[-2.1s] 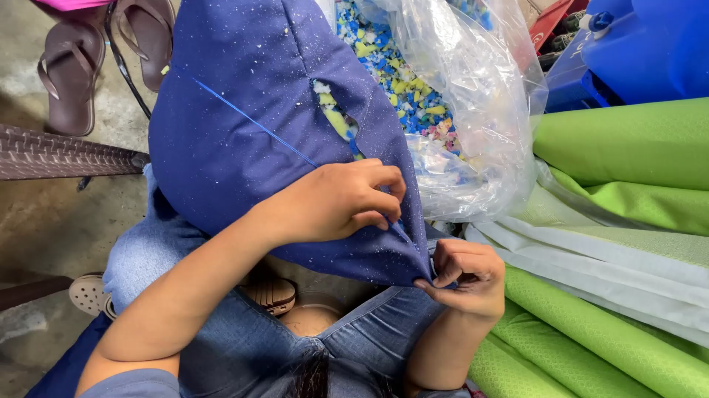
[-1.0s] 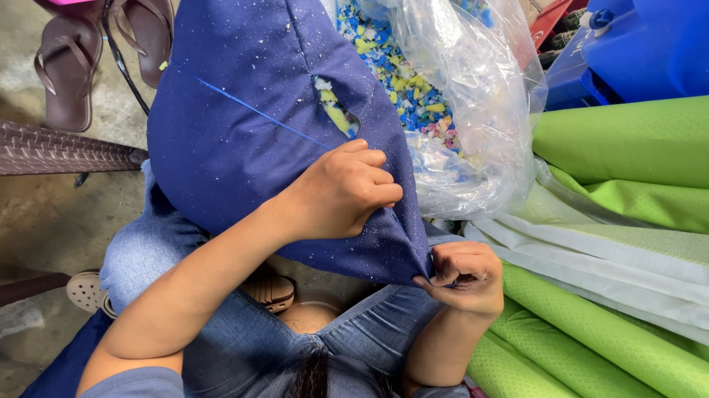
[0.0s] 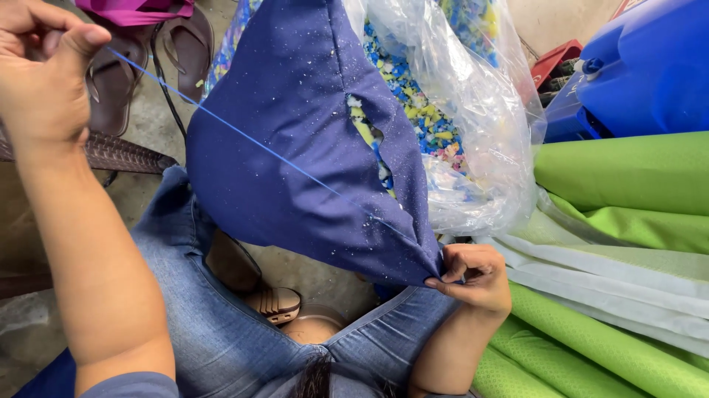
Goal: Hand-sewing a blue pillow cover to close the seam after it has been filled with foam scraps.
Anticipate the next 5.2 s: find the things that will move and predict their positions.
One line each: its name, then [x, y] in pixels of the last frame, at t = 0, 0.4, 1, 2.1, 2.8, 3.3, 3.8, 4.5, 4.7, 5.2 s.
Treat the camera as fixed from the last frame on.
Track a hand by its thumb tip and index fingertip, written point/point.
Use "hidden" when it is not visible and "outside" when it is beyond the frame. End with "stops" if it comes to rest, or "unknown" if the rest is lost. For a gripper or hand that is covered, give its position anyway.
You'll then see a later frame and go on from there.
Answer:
blue foam-filled pillow: [316, 144] [319, 137] [325, 130] [326, 117] [339, 136] [335, 137] [329, 139] stops
sewing needle with blue thread: [89, 35] [359, 219] [463, 258] [465, 245] [465, 256] [459, 246] [452, 252] [448, 251] stops
left hand: [112, 21]/[79, 35] [385, 234]/[369, 216] [469, 279]/[449, 275] [422, 160]/[430, 162] [428, 210]/[415, 203] [443, 211]/[444, 204] [429, 211]/[441, 206] [436, 222]/[420, 207] [431, 224]/[425, 210] [426, 224]/[419, 210]
right hand: [425, 283]/[458, 285] [483, 235]/[471, 248] [450, 239]/[461, 247] [437, 228]/[455, 239] [473, 272]/[474, 272] [469, 265]/[472, 264] [470, 266]/[468, 266] [467, 260]/[465, 264] [472, 257]/[469, 263] [465, 251]/[464, 258]

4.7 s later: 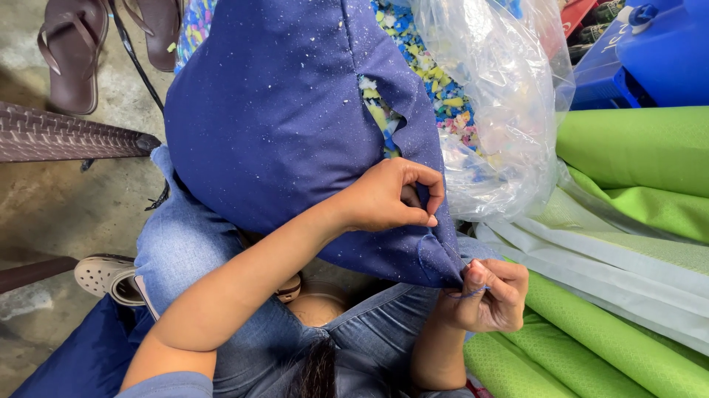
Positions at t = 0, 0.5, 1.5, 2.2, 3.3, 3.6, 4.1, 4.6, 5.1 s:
sewing needle with blue thread: [455, 259] [454, 252] [447, 246] [429, 228] [443, 216] [436, 206] [389, 119] [3, 26] outside
left hand: [434, 226]/[427, 213] [428, 224]/[420, 212] [426, 224]/[419, 212] [428, 199]/[422, 192] [443, 211]/[444, 208] [446, 199]/[443, 190] [385, 114]/[380, 100] outside outside
right hand: [481, 268]/[477, 272] [473, 259]/[472, 266] [460, 252]/[463, 255] [426, 230]/[430, 228] [434, 220]/[440, 219] [415, 239]/[441, 216] [414, 276]/[441, 218] [410, 241]/[430, 231] [444, 290]/[457, 277]

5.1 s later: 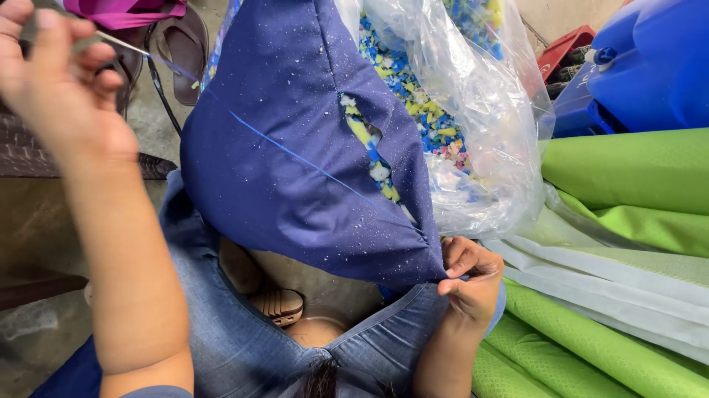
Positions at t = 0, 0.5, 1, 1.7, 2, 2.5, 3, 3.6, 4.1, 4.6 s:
sewing needle with blue thread: [120, 42] [417, 217] [426, 222] [416, 211] [394, 198] [400, 215] [396, 205] [393, 194] [364, 172] [331, 215]
left hand: [50, 17]/[29, 6] [420, 217]/[417, 229] [435, 229]/[423, 232] [418, 214]/[415, 214] [397, 194]/[390, 197] [403, 230]/[398, 222] [413, 210]/[397, 214] [386, 184]/[393, 199] [382, 167]/[371, 179] [336, 206]/[338, 215]
right hand: [440, 290]/[453, 280] [433, 298]/[448, 284] [433, 296]/[448, 284] [433, 296]/[450, 285] [433, 296]/[449, 286] [438, 300]/[453, 289] [431, 312]/[451, 299] [424, 321]/[446, 311] [426, 318]/[447, 308] [447, 314]/[457, 274]

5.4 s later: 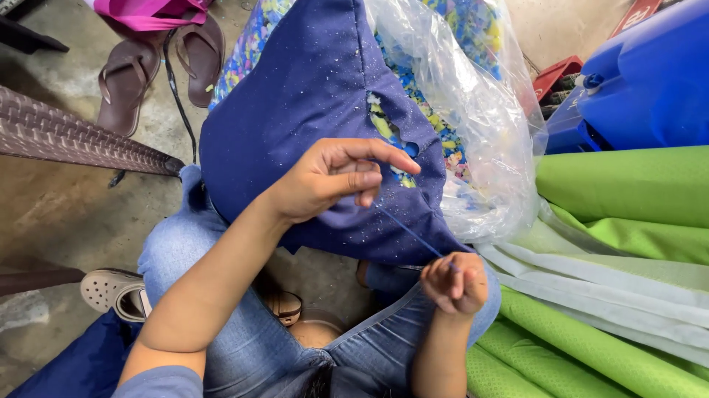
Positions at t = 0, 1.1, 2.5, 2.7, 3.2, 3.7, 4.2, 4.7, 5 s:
blue foam-filled pillow: [327, 142] [333, 136] [312, 143] stops
sewing needle with blue thread: [452, 265] [679, 321] [415, 241] [420, 240] [421, 236] [418, 233] stops
left hand: [380, 175]/[406, 167] [425, 200]/[417, 202] [390, 231]/[397, 216] [400, 224]/[400, 217] [403, 215]/[400, 216] stops
right hand: [475, 271]/[456, 299] [707, 325]/[688, 315] [412, 236]/[427, 251] [418, 237]/[434, 252] [420, 233]/[436, 252] [417, 234]/[430, 245] [418, 233]/[431, 250] [415, 233]/[426, 246] [415, 233]/[425, 244]

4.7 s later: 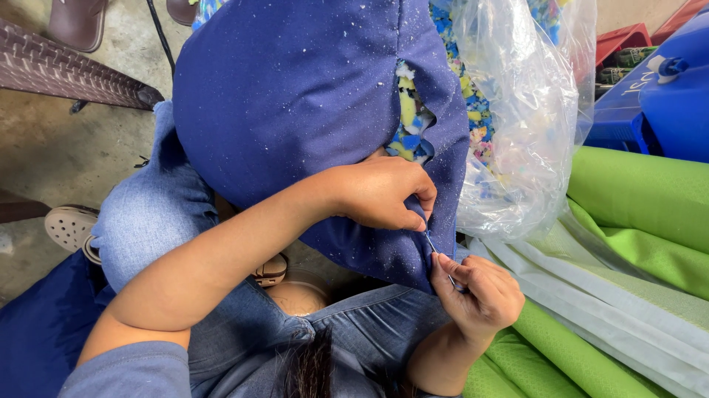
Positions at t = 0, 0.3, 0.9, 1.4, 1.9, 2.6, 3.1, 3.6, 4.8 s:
sewing needle with blue thread: [436, 251] [436, 251] [435, 250] [427, 241] [425, 229] [430, 225] [432, 222] [444, 224] hidden
left hand: [419, 226]/[421, 224] [418, 226]/[419, 223] [420, 225]/[419, 224] [421, 225]/[421, 220] [424, 218]/[419, 208] [426, 211]/[430, 199] [425, 212]/[433, 197] [447, 222]/[449, 218] outside
right hand: [435, 251]/[445, 268] [436, 252]/[444, 266] [435, 249]/[445, 268] [426, 244]/[437, 256] [425, 236]/[430, 238] [427, 239]/[436, 245] [428, 239]/[436, 245] [433, 228]/[447, 230] [443, 345]/[461, 338]

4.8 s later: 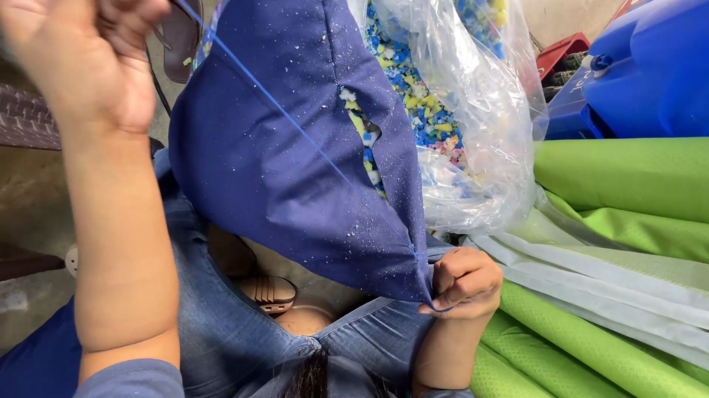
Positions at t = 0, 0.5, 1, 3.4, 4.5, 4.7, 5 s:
blue foam-filled pillow: [305, 142] [302, 143] [300, 148] [309, 140] [285, 223] [286, 222] [293, 228]
right hand: [423, 314]/[439, 307] [419, 316]/[436, 318] [420, 330]/[437, 330] [431, 309]/[446, 294] outside outside outside

